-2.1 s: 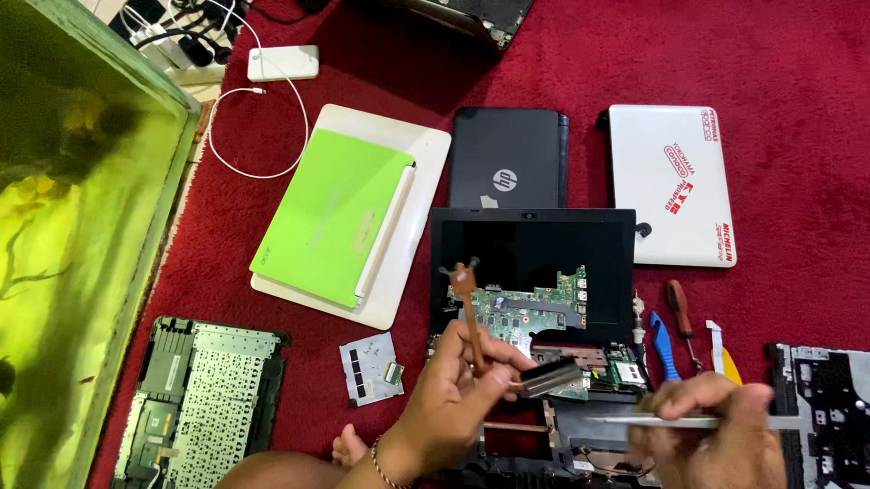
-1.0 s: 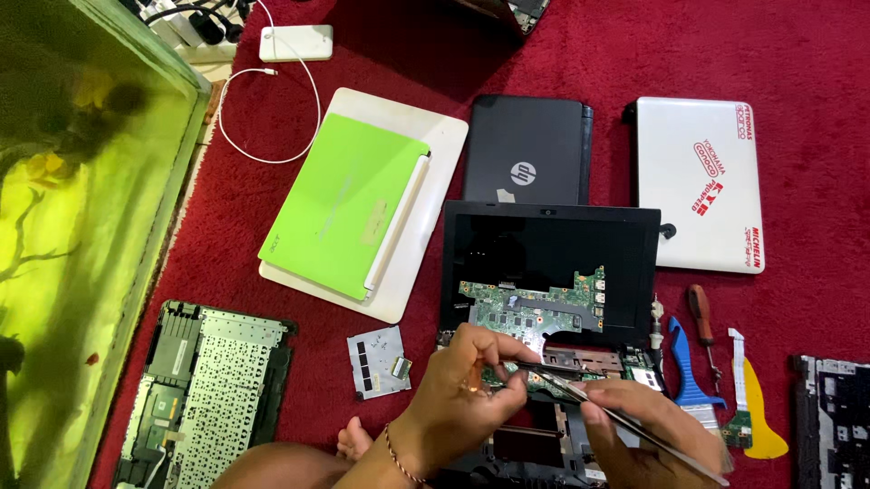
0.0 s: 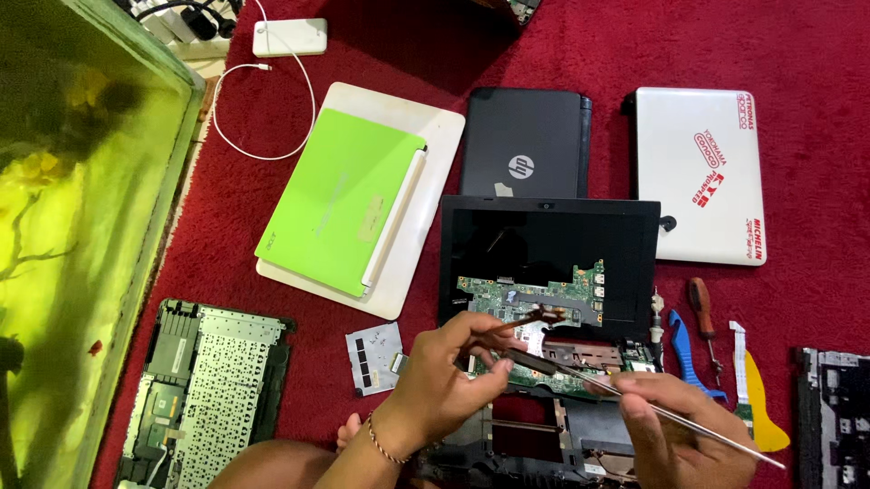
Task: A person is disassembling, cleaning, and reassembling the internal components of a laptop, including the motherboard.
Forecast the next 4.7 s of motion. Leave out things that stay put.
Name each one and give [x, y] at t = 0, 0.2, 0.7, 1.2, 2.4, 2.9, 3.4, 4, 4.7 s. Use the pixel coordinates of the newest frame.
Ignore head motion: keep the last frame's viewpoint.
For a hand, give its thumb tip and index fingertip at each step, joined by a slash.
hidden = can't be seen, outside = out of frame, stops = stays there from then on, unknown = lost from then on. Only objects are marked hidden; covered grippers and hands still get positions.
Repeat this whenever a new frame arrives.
copper heat pipe heatsink: [498, 334] [502, 331] [513, 355] [501, 338] [492, 337] [491, 334] [494, 334] [495, 331] [476, 308]
flat metal scraper tool: [666, 414] [636, 413] [620, 409] [620, 417] [618, 434] [615, 435] [617, 435] [617, 434] [657, 424]
left hand: [511, 365]/[512, 332] [519, 368]/[515, 334] [518, 373]/[528, 347] [517, 377]/[523, 339] [513, 373]/[508, 337] [515, 374]/[514, 336] [512, 374]/[518, 333] [515, 376]/[522, 331] [514, 356]/[496, 315]
right hand: [629, 391]/[625, 385] [591, 391]/[588, 382] [584, 388]/[577, 380] [581, 393]/[576, 380] [582, 399]/[580, 397] [574, 398]/[565, 396] [577, 399]/[569, 401] [578, 401]/[576, 399] [612, 398]/[620, 377]

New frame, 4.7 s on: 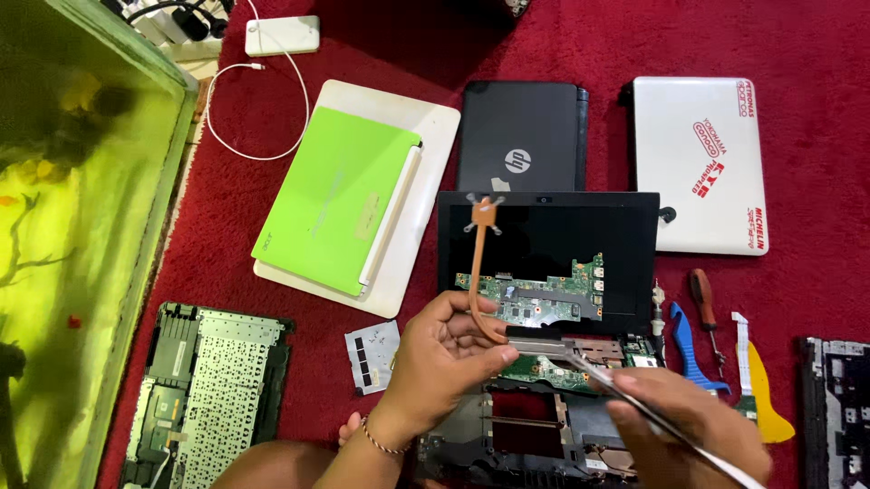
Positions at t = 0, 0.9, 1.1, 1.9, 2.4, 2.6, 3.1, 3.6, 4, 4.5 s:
copper heat pipe heatsink: [474, 306] [474, 329] [472, 327] [472, 327] [449, 303] [447, 299] [529, 343] [521, 343] [471, 312] [474, 313]
flat metal scraper tool: [659, 420] [588, 416] [588, 417] [597, 417] [637, 411] [759, 407] [729, 332] [720, 359] [708, 397] [708, 397]
blue-handled paintbrush: [692, 369] [692, 369] [692, 369] [692, 369] [692, 369] [692, 369] [692, 369] [751, 349] [868, 366] [651, 404]
left hand: [513, 353]/[495, 313] [509, 333]/[510, 338] [511, 333]/[512, 336] [516, 338]/[515, 339] [484, 312]/[484, 312] [494, 324]/[487, 315] [566, 393]/[559, 376] [560, 387]/[558, 369] [512, 333]/[504, 330] [519, 341]/[520, 328]
right hand: [613, 395]/[621, 373] [556, 402]/[562, 383] [561, 405]/[564, 385] [564, 399]/[566, 386] [626, 433]/[625, 402] [699, 378]/[700, 385] [697, 339]/[690, 351] [684, 373]/[704, 375] [848, 355]/[854, 346] [641, 420]/[619, 363]

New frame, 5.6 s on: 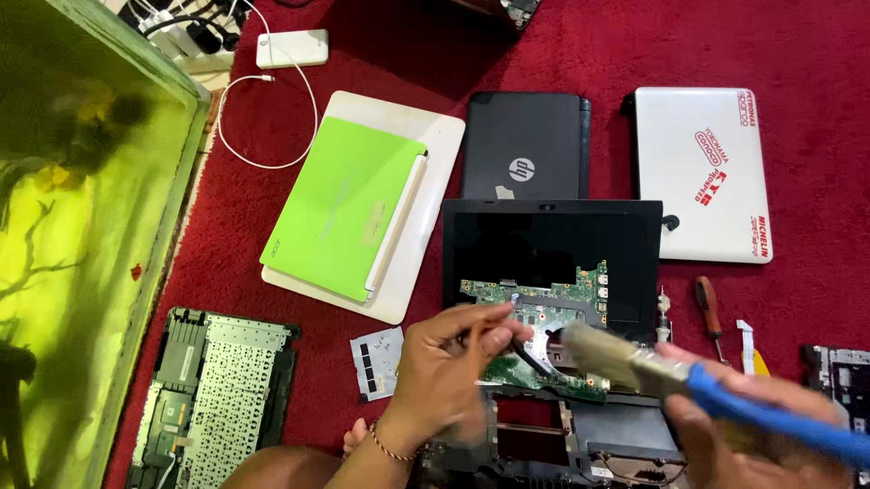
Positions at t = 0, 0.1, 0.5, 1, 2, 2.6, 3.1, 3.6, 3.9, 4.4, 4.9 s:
copper heat pipe heatsink: [478, 340] [497, 323] [521, 296] [523, 303] [524, 304] [522, 304] [519, 302] [522, 305] [515, 303] [520, 300] [515, 290]
blue-handled paintbrush: [707, 387] [724, 382] [607, 398] [599, 387] [621, 401] [614, 401] [649, 375] [651, 367] [658, 371] [628, 419] [617, 403]
left hand: [507, 334]/[515, 309] [511, 340]/[514, 313] [500, 330]/[507, 320] [504, 325]/[512, 317] [505, 324]/[511, 318] [504, 324]/[511, 318] [502, 323]/[510, 318] [504, 328]/[511, 319] [500, 326]/[507, 318] [503, 320]/[508, 313] [500, 314]/[503, 307]
right hand: [667, 391]/[717, 375] [686, 381]/[746, 372] [576, 403]/[629, 394] [581, 396]/[577, 370] [589, 417]/[612, 398] [598, 398]/[644, 382] [618, 365]/[654, 351] [614, 360]/[646, 347] [622, 361]/[655, 347] [630, 414]/[590, 391] [620, 397]/[565, 386]

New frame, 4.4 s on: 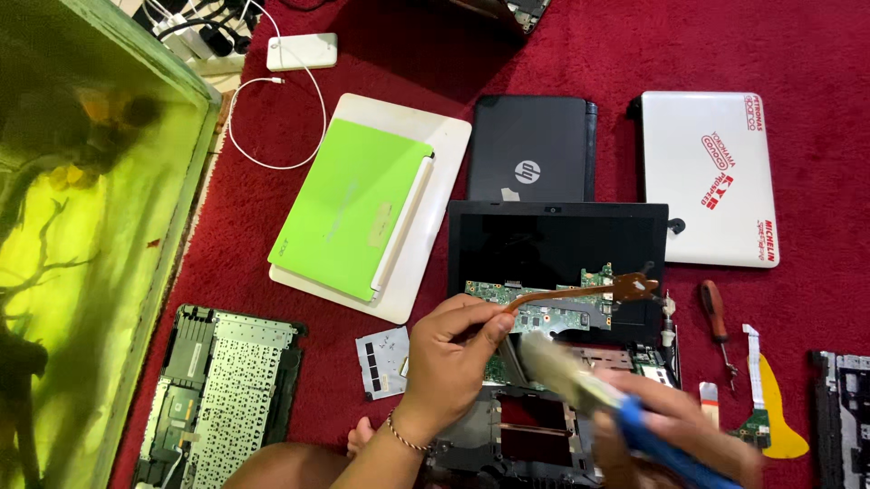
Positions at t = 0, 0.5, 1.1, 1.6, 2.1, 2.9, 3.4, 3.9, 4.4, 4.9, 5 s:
copper heat pipe heatsink: [525, 299] [520, 288] [510, 282] [540, 319] [536, 321] [533, 308] [521, 304] [536, 317] [550, 350] [539, 321] [540, 322]
blue-handled paintbrush: [629, 414] [622, 399] [558, 439] [772, 381] [748, 355] [705, 432] hidden [635, 418] [783, 435] [784, 451] [812, 456]
left hand: [507, 318]/[513, 311] [505, 312]/[508, 305] [505, 309]/[506, 303] [525, 340]/[528, 333] [521, 344]/[524, 339] [520, 332]/[516, 338] [517, 330]/[514, 336] [512, 334]/[513, 323] [523, 343]/[529, 331] [517, 327]/[516, 317] [520, 332]/[519, 323]
right hand: [633, 413]/[594, 390] [623, 396]/[569, 385] [550, 451]/[537, 408] [688, 364]/[735, 378] [680, 339]/[733, 334] [649, 446]/[667, 413] [655, 374]/[685, 380] [585, 404]/[606, 384] [714, 392]/[744, 372] [677, 447]/[689, 424] [679, 447]/[687, 421]

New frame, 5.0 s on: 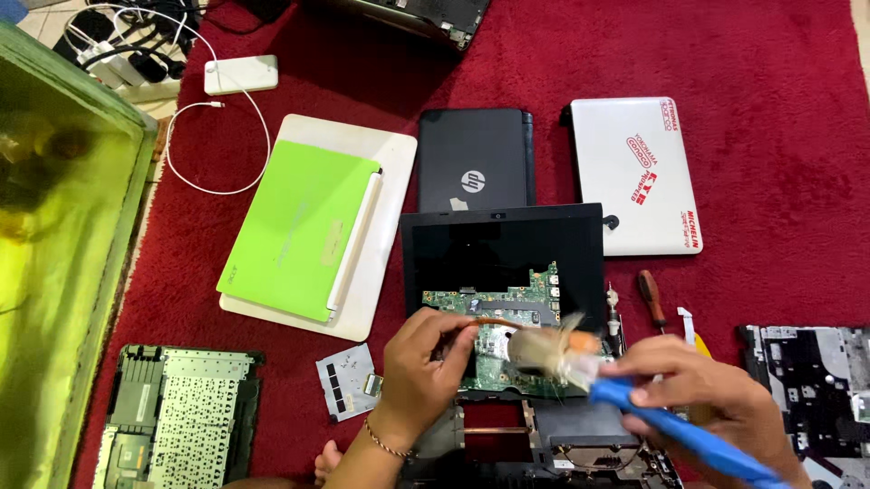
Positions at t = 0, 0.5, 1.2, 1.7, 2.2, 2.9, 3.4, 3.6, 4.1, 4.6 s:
copper heat pipe heatsink: [492, 322] [518, 332] [452, 296] [423, 286] [448, 292] [501, 347] [498, 349] [555, 361] [577, 323] [568, 313]
blue-handled paintbrush: [612, 394] [567, 391] [700, 304] [632, 337] [583, 324] stops
left hand: [474, 333]/[473, 324] [478, 344]/[479, 343] [458, 328]/[457, 304] [418, 310]/[422, 300] [436, 310]/[435, 302] [478, 342]/[480, 337] [509, 363]/[493, 343] [547, 413]/[532, 398] [447, 337]/[425, 323] [444, 344]/[433, 330]
right hand: [623, 424]/[626, 398] [579, 415]/[587, 393] [652, 318]/[667, 299] [639, 332]/[656, 333] [596, 359]/[598, 310] [558, 366]/[562, 321] [546, 383]/[547, 329] [552, 371]/[540, 365] [601, 337]/[586, 309] [559, 329]/[570, 329]

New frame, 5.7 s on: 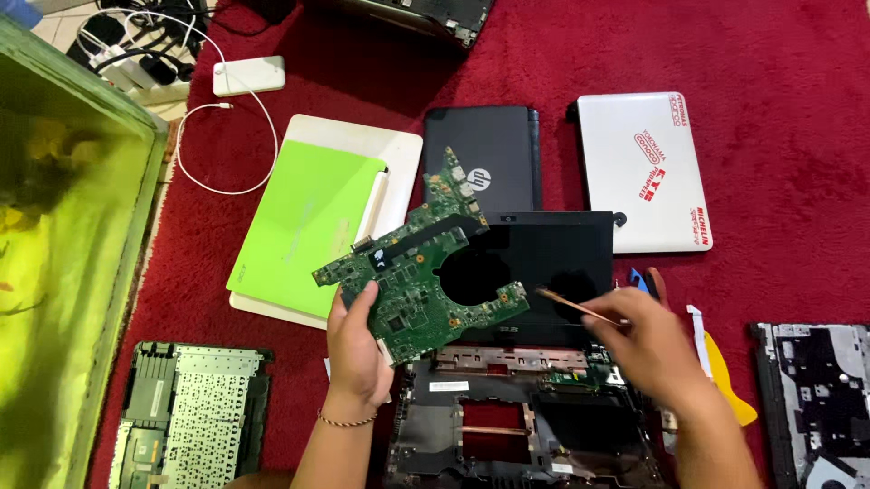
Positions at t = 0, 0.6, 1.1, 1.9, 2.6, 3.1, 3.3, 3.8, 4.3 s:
copper heat pipe heatsink: [582, 308] [534, 340] [543, 358] [568, 367] stops
blue-handled paintbrush: [639, 283] [639, 283] [639, 283] [765, 319] [471, 344] [525, 396] [580, 324] [414, 431] [551, 426]
green laptop motherboard: [415, 278] [420, 281] [432, 286] [510, 306] [467, 302] [461, 288] [459, 292] [504, 307] [503, 311]
left hand: [377, 288]/[341, 288] [380, 291]/[347, 285] [398, 293]/[364, 290] [461, 311]/[440, 285] [424, 303]/[425, 296] [434, 297]/[396, 292] [445, 303]/[440, 292] [493, 346]/[482, 318] [482, 336]/[484, 324]
right hand: [588, 321]/[581, 312] [558, 343]/[548, 333] [542, 365]/[539, 360] [637, 336]/[654, 335] [556, 340]/[561, 325] [582, 383]/[580, 366] [614, 331]/[622, 321] [567, 426]/[558, 409] [582, 449]/[568, 412]

